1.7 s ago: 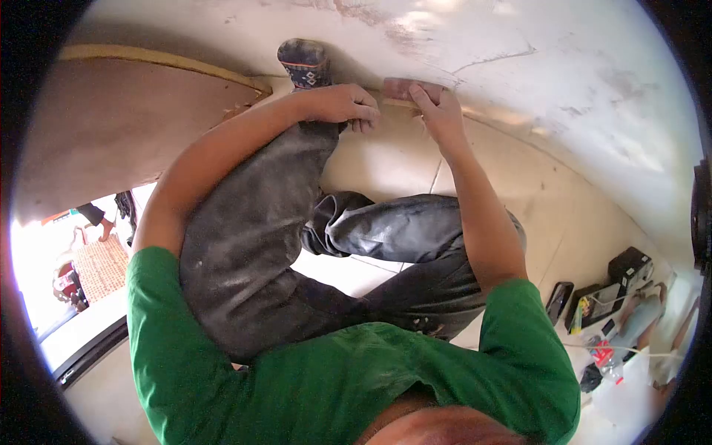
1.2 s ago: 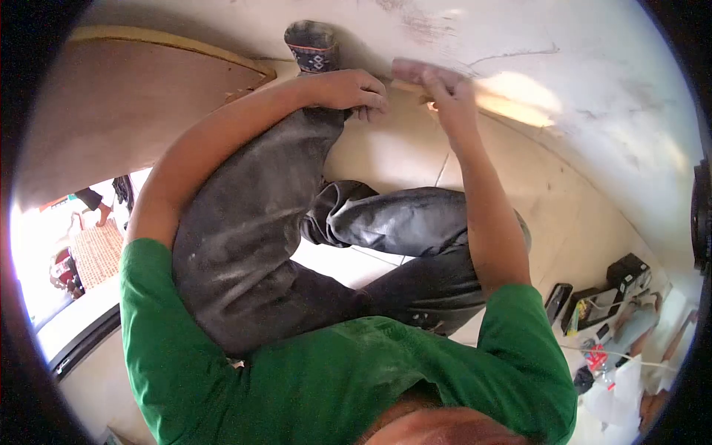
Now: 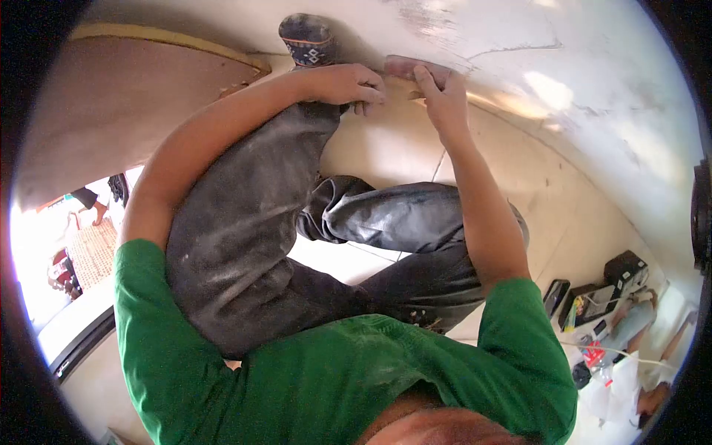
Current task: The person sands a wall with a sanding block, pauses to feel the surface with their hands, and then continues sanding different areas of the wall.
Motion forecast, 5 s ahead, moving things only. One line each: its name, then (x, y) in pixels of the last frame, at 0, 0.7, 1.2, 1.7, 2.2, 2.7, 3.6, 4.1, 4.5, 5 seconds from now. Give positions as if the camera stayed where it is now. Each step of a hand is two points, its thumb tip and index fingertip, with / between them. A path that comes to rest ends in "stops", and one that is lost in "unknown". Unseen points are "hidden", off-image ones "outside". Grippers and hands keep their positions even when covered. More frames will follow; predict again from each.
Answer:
right hand: (418, 64)/(413, 69) (424, 62)/(419, 63) (422, 64)/(417, 69) (432, 61)/(422, 64) (428, 60)/(422, 62) (421, 65)/(414, 69) (429, 66)/(419, 69) (429, 65)/(419, 69) (434, 63)/(426, 66) (427, 65)/(415, 70)

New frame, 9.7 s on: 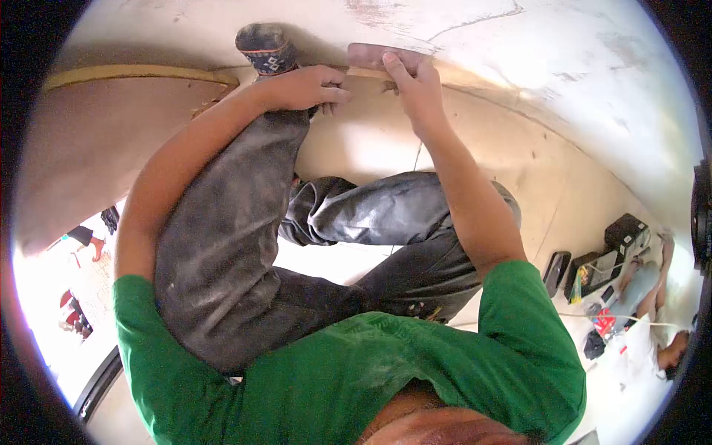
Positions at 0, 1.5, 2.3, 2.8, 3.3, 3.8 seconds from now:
reddish-brown sanding block: (388, 60) (398, 55) (395, 47) (399, 57) (385, 58) (399, 54)
right hand: (389, 54)/(385, 59) (396, 58)/(391, 56) (393, 47)/(387, 48) (399, 49)/(388, 51) (385, 47)/(375, 57) (401, 43)/(393, 49)

